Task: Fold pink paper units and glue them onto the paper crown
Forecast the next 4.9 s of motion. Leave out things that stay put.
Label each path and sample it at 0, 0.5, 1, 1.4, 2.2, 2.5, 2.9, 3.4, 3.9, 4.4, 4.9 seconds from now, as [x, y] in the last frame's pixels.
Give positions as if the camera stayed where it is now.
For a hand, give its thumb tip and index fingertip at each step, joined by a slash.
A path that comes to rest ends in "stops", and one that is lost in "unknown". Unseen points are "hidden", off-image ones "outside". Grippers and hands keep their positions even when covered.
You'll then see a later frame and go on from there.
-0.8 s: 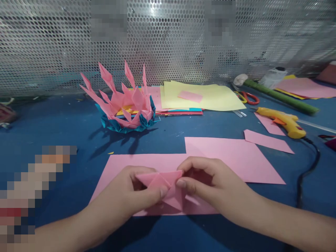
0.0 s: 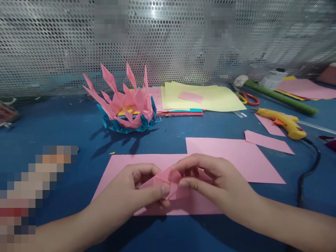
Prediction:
small folded pink paper unit: [169, 184] [168, 187] [169, 190] [168, 188] [166, 191] [165, 195] [165, 194] [168, 186] [170, 185] [174, 187] [169, 189]
left hand: [173, 201]/[169, 192] [173, 202]/[174, 198] [171, 208]/[157, 200] [168, 204]/[158, 198] [176, 199]/[157, 206] [171, 204]/[154, 207] [170, 206]/[153, 205] [175, 195]/[161, 201] [175, 178]/[169, 183] [179, 188]/[173, 203] [170, 172]/[164, 200]
right hand: [179, 181]/[172, 176] [174, 188]/[170, 181] [170, 201]/[180, 198] [166, 206]/[184, 203] [171, 199]/[182, 206] [170, 200]/[182, 207] [171, 198]/[180, 205] [175, 194]/[182, 201] [180, 185]/[176, 190] [178, 178]/[178, 175] [188, 192]/[171, 200]

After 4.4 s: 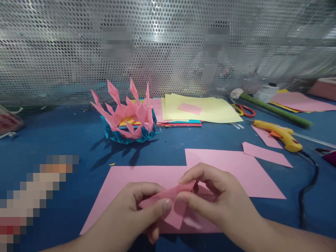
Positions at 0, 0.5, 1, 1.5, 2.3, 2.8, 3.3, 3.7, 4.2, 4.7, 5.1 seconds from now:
small folded pink paper unit: [173, 202] [169, 205] [168, 213] [169, 213] [166, 219] [169, 211] [179, 214] [176, 200] [172, 198] [171, 198] [174, 200]
left hand: [179, 203]/[172, 219] [170, 186]/[163, 216] [178, 193]/[160, 213] [176, 192]/[159, 217] [174, 194]/[158, 219] [177, 192]/[159, 216] [180, 216]/[171, 211] [175, 194]/[158, 202] [180, 194]/[162, 200] [175, 195]/[155, 201] [180, 204]/[157, 207]
right hand: [178, 193]/[178, 189] [188, 208]/[170, 216] [184, 223]/[174, 243] [172, 217]/[178, 196] [175, 221]/[175, 205] [177, 217]/[171, 193] [181, 195]/[178, 180] [190, 195]/[173, 206] [178, 201]/[174, 206] [176, 197]/[182, 204] [178, 190]/[180, 199]

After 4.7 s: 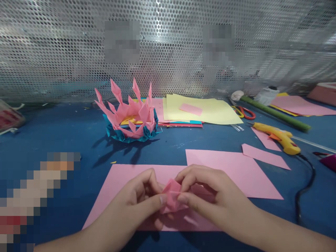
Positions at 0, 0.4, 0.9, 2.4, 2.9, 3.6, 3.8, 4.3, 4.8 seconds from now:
small folded pink paper unit: [172, 196] [175, 199] [176, 212] [177, 210] [183, 220] [178, 199] [179, 196] [177, 195] [175, 199]
left hand: [176, 193]/[156, 199] [180, 202]/[158, 205] [180, 201]/[171, 207] [178, 194]/[168, 211] [178, 218]/[174, 216] [180, 192]/[168, 203] [178, 194]/[172, 196] [176, 212]/[168, 210] [176, 208]/[168, 207]
right hand: [177, 195]/[183, 202] [179, 189]/[181, 197] [181, 199]/[173, 199] [173, 200]/[183, 209] [177, 200]/[188, 215] [179, 205]/[165, 195] [179, 199]/[167, 188] [179, 202]/[171, 186] [174, 205]/[168, 192]

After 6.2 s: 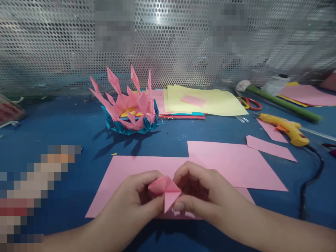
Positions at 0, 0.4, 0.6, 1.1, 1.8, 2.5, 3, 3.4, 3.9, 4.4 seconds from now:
small folded pink paper unit: [166, 190] [169, 198] [170, 198] [170, 189] [172, 190] [172, 192] [173, 189] [173, 191] [174, 196] [175, 199]
left hand: [168, 200]/[168, 205] [176, 205]/[172, 222] [180, 204]/[174, 218] [173, 199]/[177, 193] [178, 195]/[181, 169] [179, 208]/[174, 167] [178, 194]/[178, 171] [176, 204]/[180, 170] [175, 205]/[187, 179] [176, 206]/[191, 189]
right hand: [169, 217]/[178, 194] [166, 210]/[182, 213] [166, 208]/[185, 209] [168, 194]/[194, 206] [169, 204]/[167, 224] [172, 199]/[186, 218] [168, 203]/[171, 226] [174, 192]/[188, 221] [173, 205]/[189, 224] [179, 213]/[190, 229]

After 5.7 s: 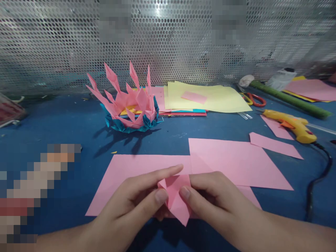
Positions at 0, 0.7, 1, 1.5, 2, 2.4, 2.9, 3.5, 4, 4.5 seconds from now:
small folded pink paper unit: [176, 196] [176, 196] [176, 196] [177, 197] [176, 196] [176, 194] [178, 193] [174, 193] [171, 204] [178, 199]
left hand: [172, 185]/[181, 168] [164, 180]/[177, 173] [172, 193]/[177, 181] [176, 195]/[182, 191] [174, 196]/[182, 182] [174, 199]/[183, 182] [174, 194]/[181, 172] [165, 203]/[178, 184] [173, 196]/[181, 171] [172, 213]/[190, 193]
right hand: [175, 189]/[186, 222] [172, 192]/[177, 225] [173, 190]/[186, 220] [174, 192]/[184, 216] [176, 184]/[191, 214] [175, 187]/[194, 213] [179, 182]/[197, 210] [177, 191]/[194, 213] [175, 222]/[202, 228] [175, 198]/[192, 222]

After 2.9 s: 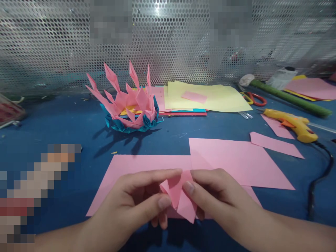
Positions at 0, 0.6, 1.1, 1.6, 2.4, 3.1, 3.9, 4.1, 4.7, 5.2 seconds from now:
small folded pink paper unit: [178, 194] [174, 194] [172, 205] [178, 199] [177, 197] [174, 185] [167, 195] [167, 194] [168, 195] [169, 192]
left hand: [175, 194]/[181, 172] [166, 204]/[179, 184] [173, 196]/[181, 172] [172, 213]/[191, 193] [180, 213]/[184, 192] [173, 188]/[175, 179] [166, 187]/[174, 185] [171, 196]/[176, 183] [175, 196]/[175, 204] [182, 206]/[180, 205]
right hand: [179, 182]/[197, 211] [177, 192]/[195, 213] [175, 223]/[203, 229] [175, 199]/[192, 223] [172, 232]/[180, 182] [186, 188]/[179, 185] [175, 208]/[166, 192] [173, 208]/[171, 191] [174, 196]/[177, 203] [174, 194]/[189, 203]

